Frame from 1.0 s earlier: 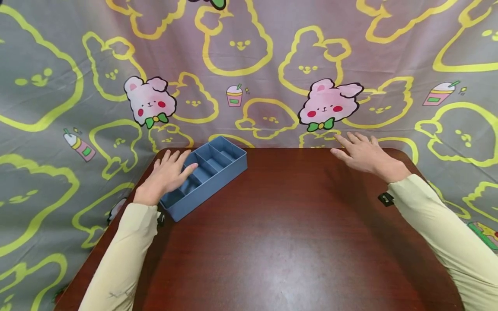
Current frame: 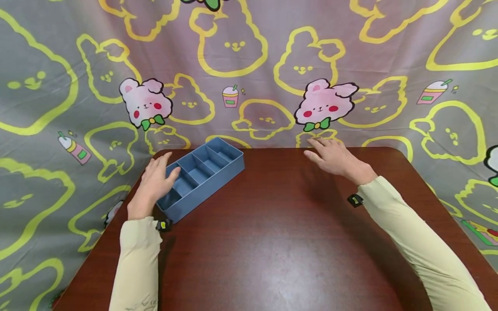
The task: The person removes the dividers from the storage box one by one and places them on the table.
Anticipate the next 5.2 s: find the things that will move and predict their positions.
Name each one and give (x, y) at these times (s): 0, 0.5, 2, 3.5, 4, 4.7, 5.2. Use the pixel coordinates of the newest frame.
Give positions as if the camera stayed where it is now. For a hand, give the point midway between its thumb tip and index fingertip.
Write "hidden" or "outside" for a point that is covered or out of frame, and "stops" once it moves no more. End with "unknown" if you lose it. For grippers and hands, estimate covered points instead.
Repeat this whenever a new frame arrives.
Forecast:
left hand: (173, 161) (162, 162) (145, 177) (142, 184) (143, 186) stops
right hand: (307, 146) (303, 150) (273, 160) (249, 162) (244, 161) (245, 158) (244, 157)

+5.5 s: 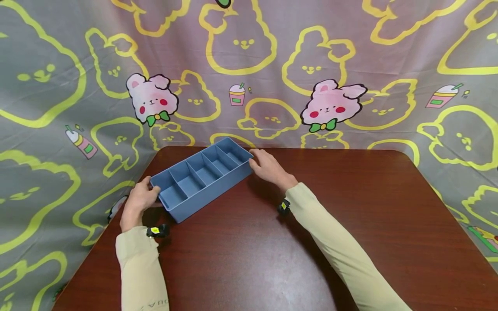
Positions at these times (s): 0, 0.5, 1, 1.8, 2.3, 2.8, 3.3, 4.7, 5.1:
blue plastic storage box: (205, 178) (206, 180) (207, 181) (209, 181) (211, 180) (214, 180) (218, 179) (227, 181) (227, 180)
left hand: (154, 182) (155, 181) (157, 180) (158, 181) (161, 180) (164, 179) (168, 178) (177, 177) (177, 177)
right hand: (248, 156) (246, 157) (253, 156) (254, 158) (256, 159) (259, 159) (262, 160) (272, 163) (272, 163)

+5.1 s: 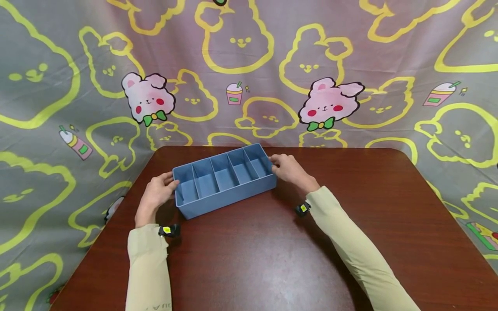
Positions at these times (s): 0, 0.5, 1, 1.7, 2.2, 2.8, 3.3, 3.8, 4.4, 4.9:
blue plastic storage box: (225, 180) (224, 179) (228, 180) (234, 181) (237, 181) (241, 180) (245, 179) (248, 179) (251, 178) (254, 179)
left hand: (175, 177) (175, 177) (178, 176) (184, 175) (189, 175) (193, 174) (196, 173) (200, 171) (203, 171) (205, 170)
right hand: (270, 163) (270, 162) (273, 163) (278, 163) (281, 163) (285, 162) (288, 161) (292, 161) (295, 162) (298, 163)

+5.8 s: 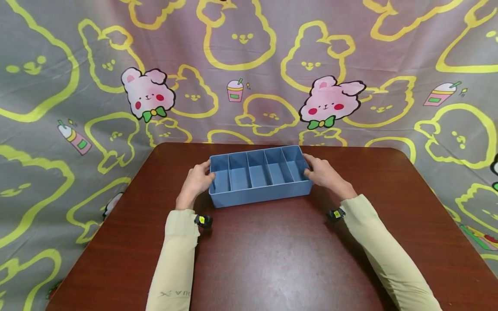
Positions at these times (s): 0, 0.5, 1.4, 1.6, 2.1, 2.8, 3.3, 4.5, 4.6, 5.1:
blue plastic storage box: (260, 176) (264, 176) (273, 175) (274, 174) (276, 172) (279, 171) (282, 170) (285, 170) stops
left hand: (211, 166) (216, 164) (226, 165) (227, 164) (228, 162) (232, 159) (235, 158) (239, 157) stops
right hand: (304, 161) (309, 162) (319, 161) (320, 161) (322, 161) (325, 163) (328, 162) (332, 163) stops

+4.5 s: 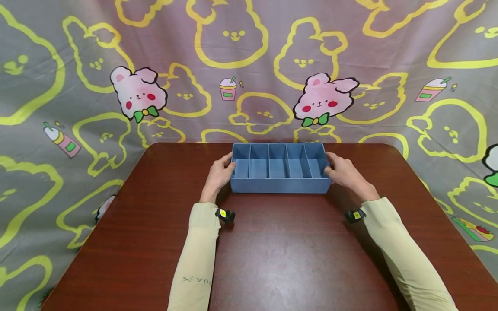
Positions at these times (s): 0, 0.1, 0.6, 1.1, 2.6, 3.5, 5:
right hand: (326, 160) (327, 160) (328, 160) (328, 159) (322, 146) (313, 149) (307, 157)

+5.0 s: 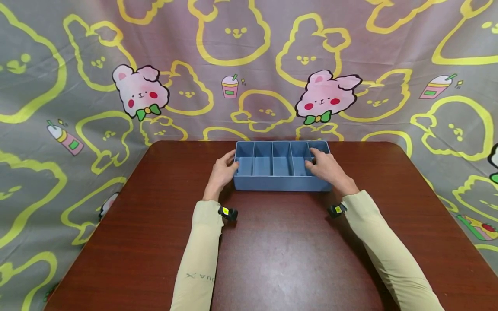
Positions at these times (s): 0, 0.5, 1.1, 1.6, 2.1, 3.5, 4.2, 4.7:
right hand: (309, 155) (309, 156) (311, 156) (311, 154) (313, 151) (316, 146) stops

